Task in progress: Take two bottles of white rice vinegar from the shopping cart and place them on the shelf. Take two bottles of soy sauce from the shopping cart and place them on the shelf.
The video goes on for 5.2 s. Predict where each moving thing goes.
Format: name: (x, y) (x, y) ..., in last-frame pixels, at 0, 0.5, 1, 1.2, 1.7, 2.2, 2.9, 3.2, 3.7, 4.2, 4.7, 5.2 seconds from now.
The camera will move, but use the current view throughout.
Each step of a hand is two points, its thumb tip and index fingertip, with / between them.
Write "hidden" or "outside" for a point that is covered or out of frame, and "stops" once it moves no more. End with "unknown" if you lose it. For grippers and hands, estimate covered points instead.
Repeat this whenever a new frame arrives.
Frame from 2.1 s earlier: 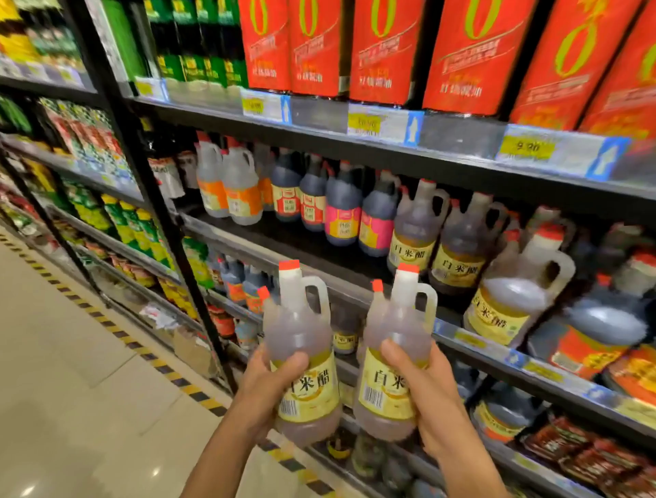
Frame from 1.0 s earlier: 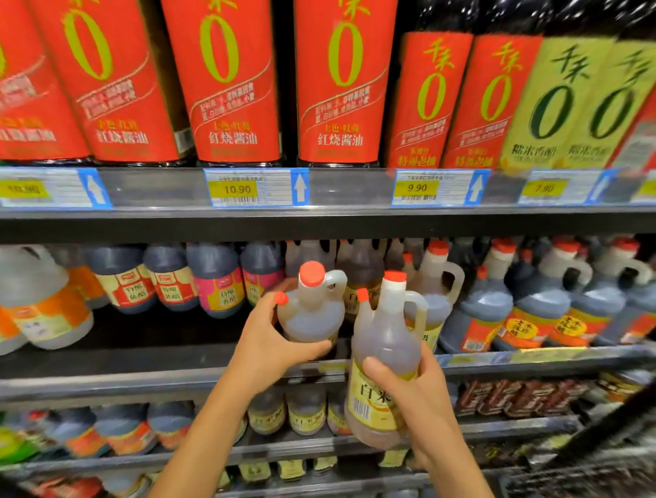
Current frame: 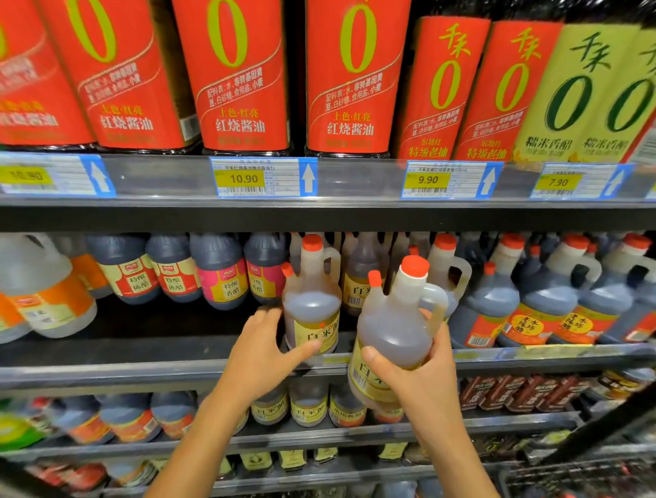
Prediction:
white rice vinegar bottle with yellow label: (393, 337) (384, 302) (371, 299) stops
left hand: (320, 341)/(293, 321) (312, 380)/(276, 366) (311, 378)/(275, 366) (311, 378)/(274, 367) (310, 378)/(275, 365) (310, 379)/(279, 360) outside/(379, 477) outside outside outside outside outside
right hand: (363, 358)/(405, 303) (340, 323)/(394, 280) (333, 319)/(392, 283) (336, 322)/(382, 290) (342, 317)/(396, 292) (365, 325)/(401, 300) outside/(489, 496) outside outside outside outside outside

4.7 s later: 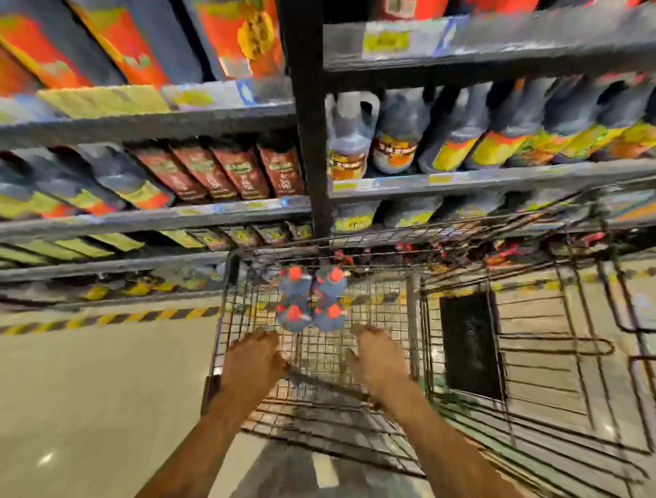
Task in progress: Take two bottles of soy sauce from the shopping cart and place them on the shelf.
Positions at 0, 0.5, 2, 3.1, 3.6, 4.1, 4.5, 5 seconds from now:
dark sauce bottle with pink and yellow label: (329, 315) (323, 310) (279, 363) outside outside outside outside outside
dark sauce bottle with pink and yellow label: (330, 283) (330, 283) (328, 276) (78, 411) outside outside outside outside
left hand: (280, 353)/(277, 342) (286, 349)/(282, 339) (286, 360)/(281, 352) outside outside outside outside outside
right hand: (348, 346)/(353, 331) (326, 315)/(325, 303) (317, 289)/(329, 275) (42, 412)/(89, 358) outside outside outside outside

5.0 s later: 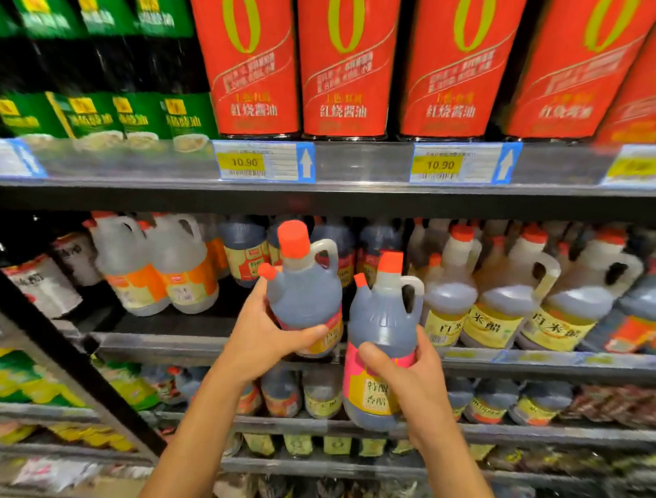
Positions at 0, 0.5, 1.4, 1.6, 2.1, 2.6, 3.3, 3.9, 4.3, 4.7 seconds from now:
dark sauce bottle with pink and yellow label: (304, 296) (320, 287) stops
dark sauce bottle with pink and yellow label: (380, 347) (383, 342) (383, 290) stops
left hand: (326, 336)/(300, 284) (339, 308)/(314, 273) (327, 341)/(298, 320) (323, 358)/(284, 345) (320, 350)/(284, 347) (320, 351)/(285, 346) (323, 347)/(289, 335) (326, 325)/(300, 297) (308, 332)/(295, 313) (395, 431)/(389, 418)
right hand: (362, 354)/(380, 321) (359, 354)/(388, 314) (343, 316)/(400, 267) (340, 316)/(394, 274) (342, 307)/(385, 290) (351, 305)/(400, 282) (361, 313)/(407, 287) (376, 321)/(404, 300) (385, 343)/(397, 324) (476, 454)/(481, 440)

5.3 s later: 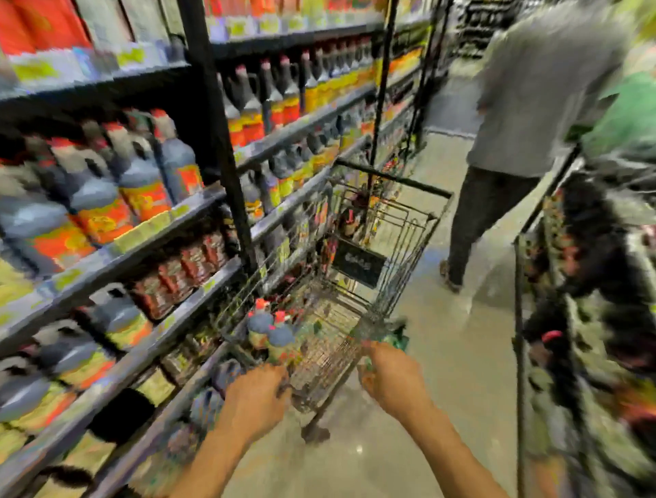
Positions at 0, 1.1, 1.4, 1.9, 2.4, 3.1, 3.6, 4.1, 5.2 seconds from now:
dark sauce bottle with red and cream label: (281, 339) (281, 339) (281, 339) (281, 333) (294, 341) (301, 362) (296, 353) (298, 339) outside
dark sauce bottle with red and cream label: (260, 323) (260, 323) (260, 323) (260, 323) (260, 323) (263, 321) (279, 310) (294, 284) outside
left hand: (290, 385)/(283, 388) (313, 283)/(313, 285) (312, 313)/(309, 313) (307, 339)/(305, 345) (313, 331)/(284, 353) (306, 342)/(296, 347) (296, 323)/(290, 343) (302, 301)/(289, 328) outside
right hand: (360, 366)/(359, 355) (357, 276)/(354, 272) (334, 286)/(330, 287) (287, 319)/(281, 315) (280, 318)/(285, 316) (271, 334)/(271, 323) (283, 324)/(274, 316) (291, 287)/(278, 293) outside

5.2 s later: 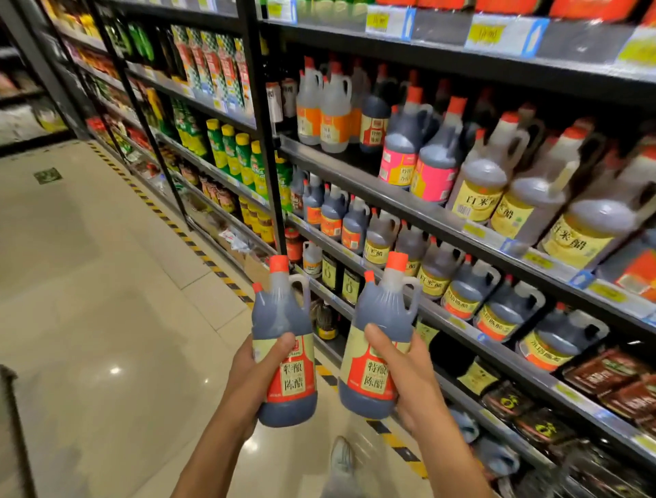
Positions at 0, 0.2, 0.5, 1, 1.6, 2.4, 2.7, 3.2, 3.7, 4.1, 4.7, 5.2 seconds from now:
dark sauce bottle with red and cream label: (284, 351) (303, 277) (307, 221) (302, 143) (328, 107) (341, 125) stops
dark sauce bottle with red and cream label: (378, 344) (375, 275) (367, 225) (339, 166) (345, 148) (355, 122) (359, 118) (362, 125) (366, 132) stops
left hand: (293, 340)/(288, 331) (311, 267)/(303, 267) (321, 216)/(310, 211) (304, 141)/(309, 136) (324, 124)/(327, 97) (340, 131)/(339, 122) (337, 129)/(337, 128) (328, 146)/(321, 147) (327, 145)/(324, 146) (327, 144)/(322, 146) (325, 148)/(315, 153) (318, 148)/(316, 145)
right hand: (366, 335)/(375, 317) (365, 265)/(372, 255) (354, 216)/(367, 208) (324, 153)/(347, 157) (328, 137)/(354, 136) (326, 118)/(363, 107) (329, 113)/(370, 103) (336, 121)/(370, 107) (342, 127)/(375, 126) (344, 129)/(374, 128) (355, 166)/(356, 159) (346, 163)/(355, 166)

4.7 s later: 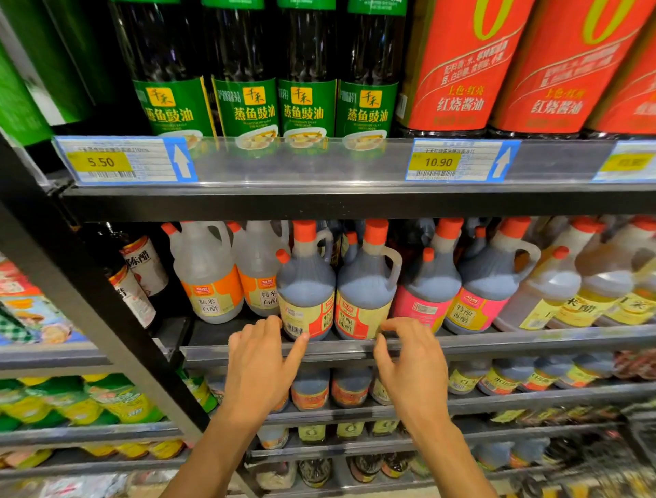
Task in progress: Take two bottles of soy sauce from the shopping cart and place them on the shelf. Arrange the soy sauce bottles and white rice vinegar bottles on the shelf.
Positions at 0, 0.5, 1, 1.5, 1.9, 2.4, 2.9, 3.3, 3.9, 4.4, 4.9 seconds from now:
dark sauce bottle with pink and yellow label: (427, 281) (427, 281) (427, 281) (427, 281) (427, 281) (427, 281) (427, 281) (427, 281) (436, 285) (441, 283) (451, 286)
left hand: (303, 333)/(281, 345) (304, 347)/(287, 338) (335, 303)/(275, 281) (328, 305)/(289, 285) (319, 302)/(292, 282) (310, 341)/(302, 331) (405, 339)/(393, 329) (448, 289)/(408, 270) (450, 289)/(393, 273) (459, 288)/(393, 266) (455, 282)/(409, 249)
right hand: (381, 339)/(381, 331) (386, 353)/(393, 346) (353, 308)/(398, 289) (361, 307)/(401, 285) (368, 299)/(401, 272) (402, 331)/(402, 331) (473, 323)/(483, 312) (511, 290)/(531, 272) (500, 289)/(520, 281) (479, 289)/(514, 290) (497, 296)/(529, 253)

